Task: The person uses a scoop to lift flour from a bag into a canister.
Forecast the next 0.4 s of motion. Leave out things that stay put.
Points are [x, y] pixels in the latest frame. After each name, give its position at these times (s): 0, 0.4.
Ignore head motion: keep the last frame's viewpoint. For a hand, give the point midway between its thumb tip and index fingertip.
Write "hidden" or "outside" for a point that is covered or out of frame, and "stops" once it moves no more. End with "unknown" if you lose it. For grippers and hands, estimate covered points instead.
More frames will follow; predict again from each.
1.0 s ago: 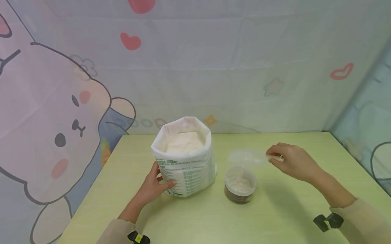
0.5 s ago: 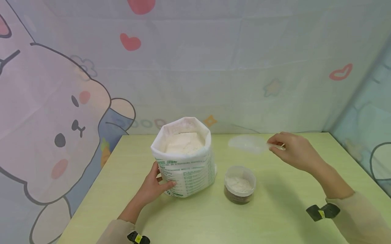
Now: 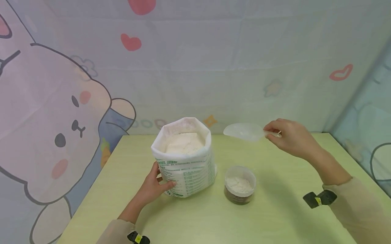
translucent plastic scoop: [247, 132] [238, 123]
right hand: [259, 134] [250, 124]

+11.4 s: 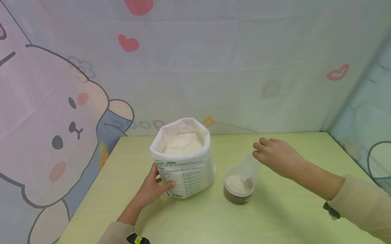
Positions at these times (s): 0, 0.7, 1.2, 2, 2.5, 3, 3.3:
translucent plastic scoop: [249, 167] [248, 167] [249, 165] [251, 163] [251, 158] [247, 145] [243, 136]
right hand: [260, 152] [257, 151] [260, 150] [263, 156] [260, 153] [258, 144] [255, 133]

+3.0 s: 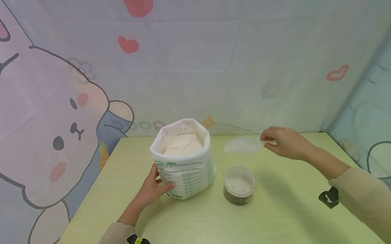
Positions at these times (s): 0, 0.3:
translucent plastic scoop: [247, 145] [243, 136]
right hand: [258, 144] [255, 134]

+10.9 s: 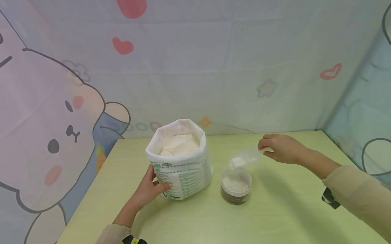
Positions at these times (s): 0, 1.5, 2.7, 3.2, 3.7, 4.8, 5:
translucent plastic scoop: [248, 158] [245, 165] [243, 165] [243, 164] [244, 161] [242, 158] [242, 152]
right hand: [257, 152] [252, 149] [249, 149] [248, 147] [254, 145] [252, 154] [252, 150]

